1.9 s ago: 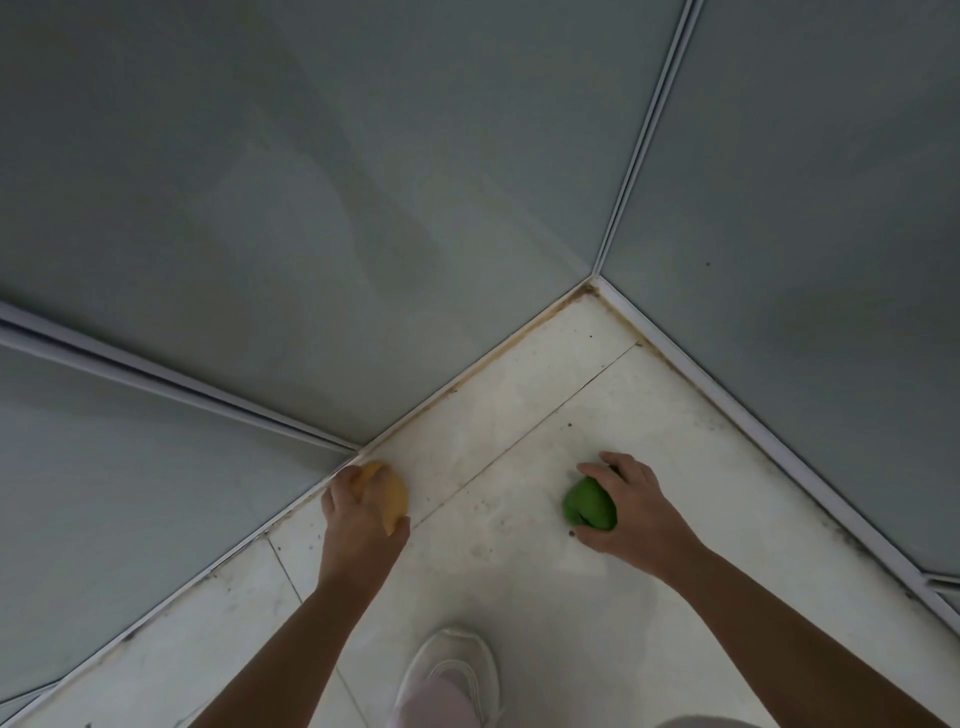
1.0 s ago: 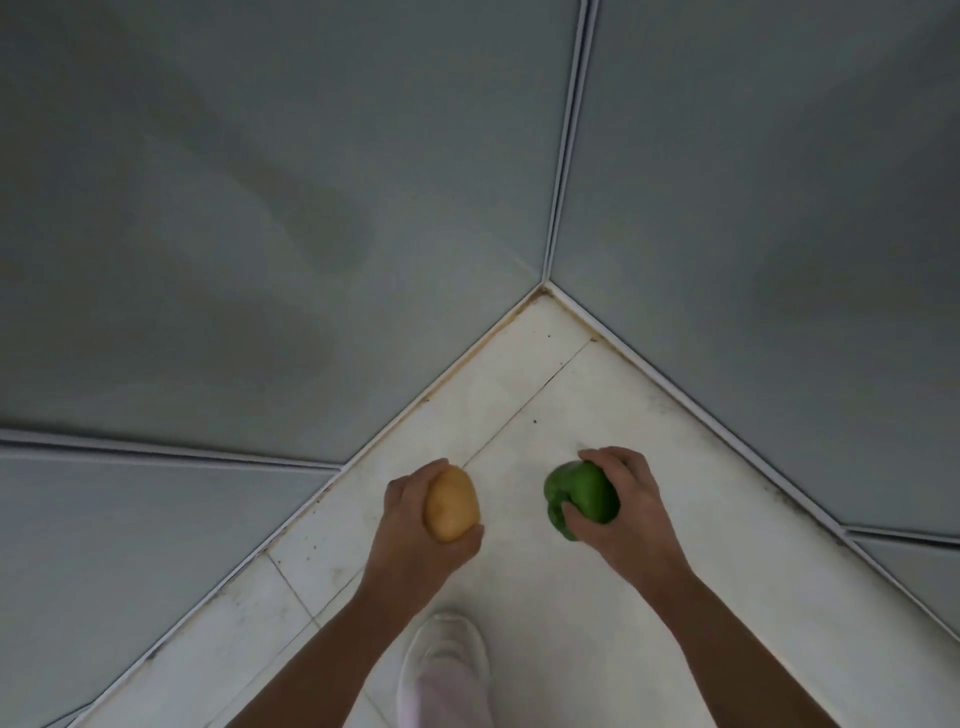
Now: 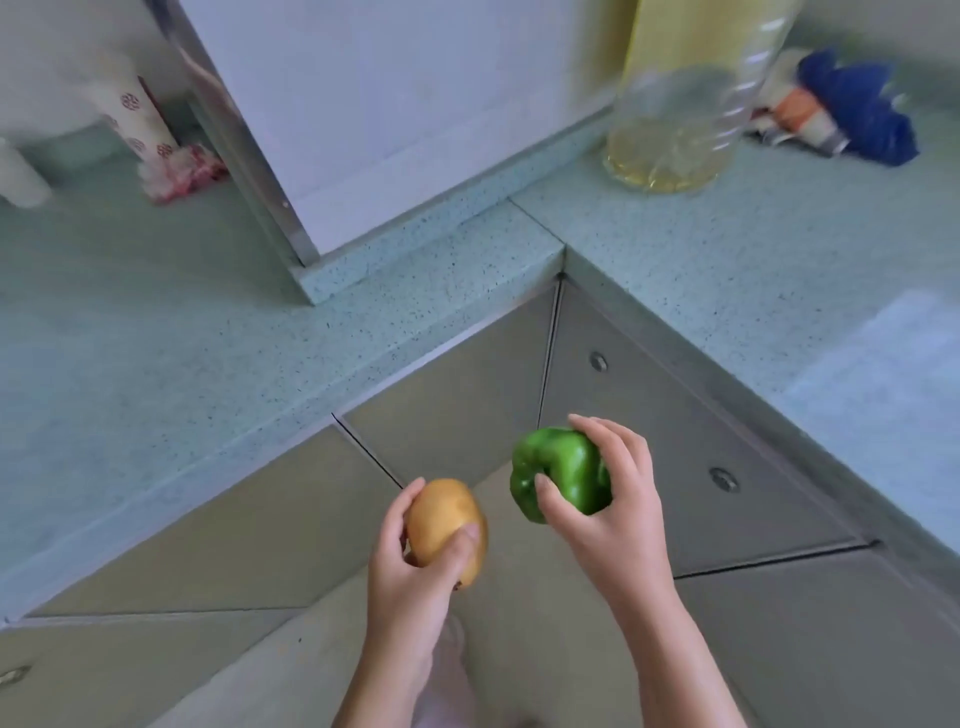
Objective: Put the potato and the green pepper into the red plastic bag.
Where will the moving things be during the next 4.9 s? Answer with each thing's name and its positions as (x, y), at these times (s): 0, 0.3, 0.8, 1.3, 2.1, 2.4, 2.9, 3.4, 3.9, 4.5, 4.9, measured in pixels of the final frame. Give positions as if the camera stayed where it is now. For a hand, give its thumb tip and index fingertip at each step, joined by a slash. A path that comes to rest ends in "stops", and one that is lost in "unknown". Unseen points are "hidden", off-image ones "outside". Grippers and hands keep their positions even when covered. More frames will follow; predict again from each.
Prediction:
yellow-brown potato: (447, 531) (391, 488) outside hidden hidden hidden hidden outside outside outside outside
green bell pepper: (559, 473) (576, 430) (285, 493) hidden hidden hidden outside outside outside outside outside
left hand: (477, 520)/(428, 474) (410, 513)/(367, 403) unknown
right hand: (534, 486)/(557, 420) (542, 460)/(577, 343) outside/(70, 340) unknown

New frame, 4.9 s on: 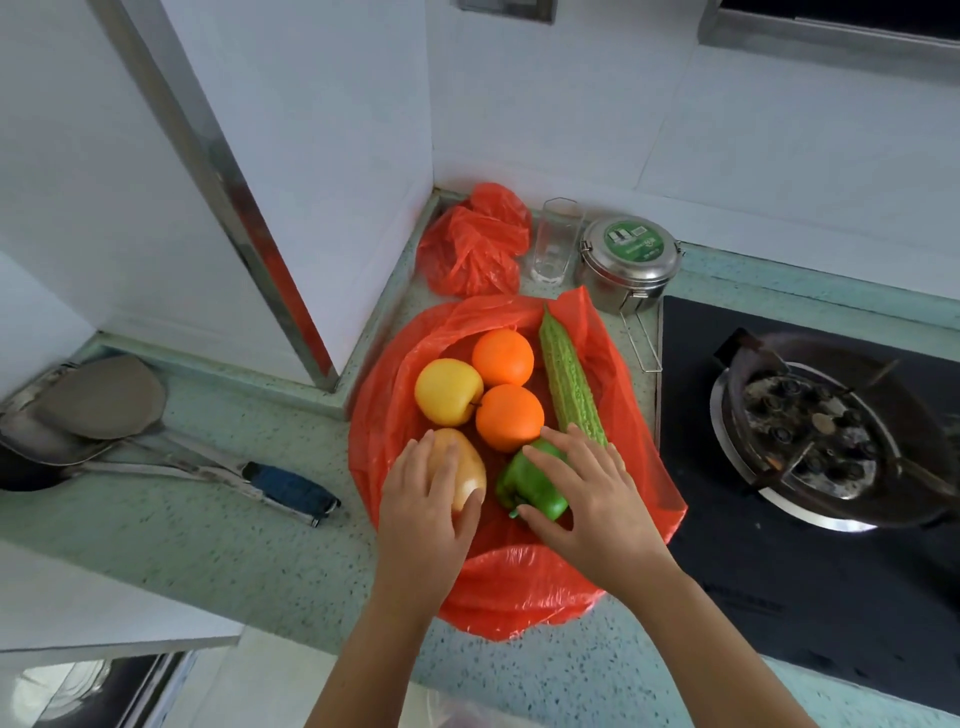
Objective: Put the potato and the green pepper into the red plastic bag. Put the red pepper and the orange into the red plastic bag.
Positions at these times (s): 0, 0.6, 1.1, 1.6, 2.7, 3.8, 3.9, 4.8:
left hand: (476, 485)/(452, 445) (565, 576)/(530, 524) outside/(566, 724) outside unknown
right hand: (519, 502)/(522, 448) (640, 563)/(618, 489) outside/(656, 656) outside unknown

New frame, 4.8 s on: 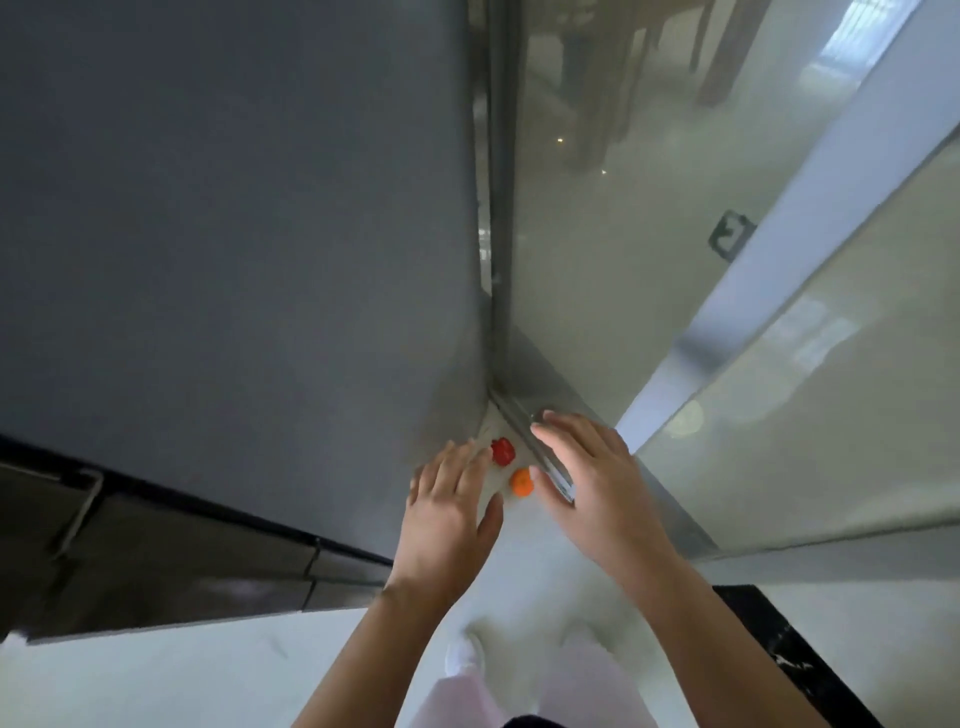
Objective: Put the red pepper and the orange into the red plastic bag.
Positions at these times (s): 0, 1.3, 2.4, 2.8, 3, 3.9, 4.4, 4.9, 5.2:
red bell pepper: (502, 450) (502, 450) (502, 450) (509, 449) (507, 452) (511, 462) (488, 469) (500, 440) (502, 436)
orange: (522, 482) (522, 482) (522, 490) (524, 496) (523, 498) (533, 490) (523, 465) (534, 440) (549, 422)
left hand: (491, 495)/(482, 458) (493, 462)/(490, 445) (506, 466)/(494, 443) (515, 455)/(503, 434) (509, 454)/(500, 438) (522, 470)/(504, 448) (502, 480)/(482, 458) (514, 456)/(494, 426) (521, 452)/(493, 419)
right hand: (536, 461)/(537, 427) (509, 452)/(506, 439) (516, 490)/(514, 472) (517, 498)/(515, 479) (517, 499)/(515, 481) (526, 492)/(526, 473) (516, 469)/(517, 449) (525, 442)/(533, 419) (538, 425)/(549, 399)

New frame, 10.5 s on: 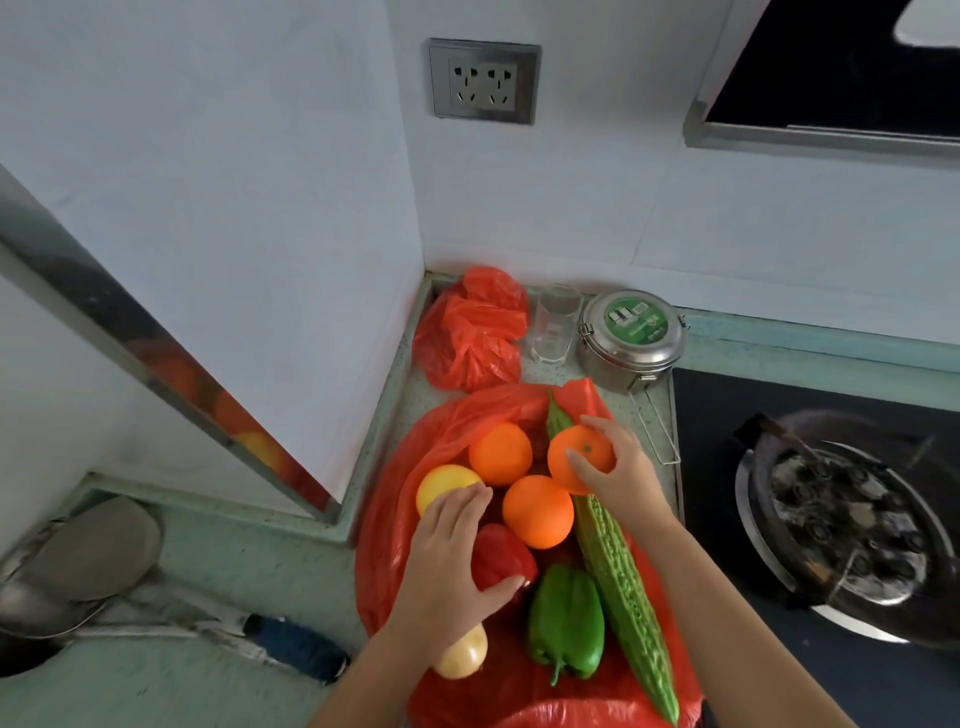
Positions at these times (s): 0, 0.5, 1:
orange: (581, 458) (553, 441) (557, 443)
left hand: (524, 575)/(491, 487) (526, 541)/(496, 466) (522, 528)/(501, 466)
right hand: (567, 451)/(578, 412) (527, 435)/(543, 398) (545, 442)/(561, 401)

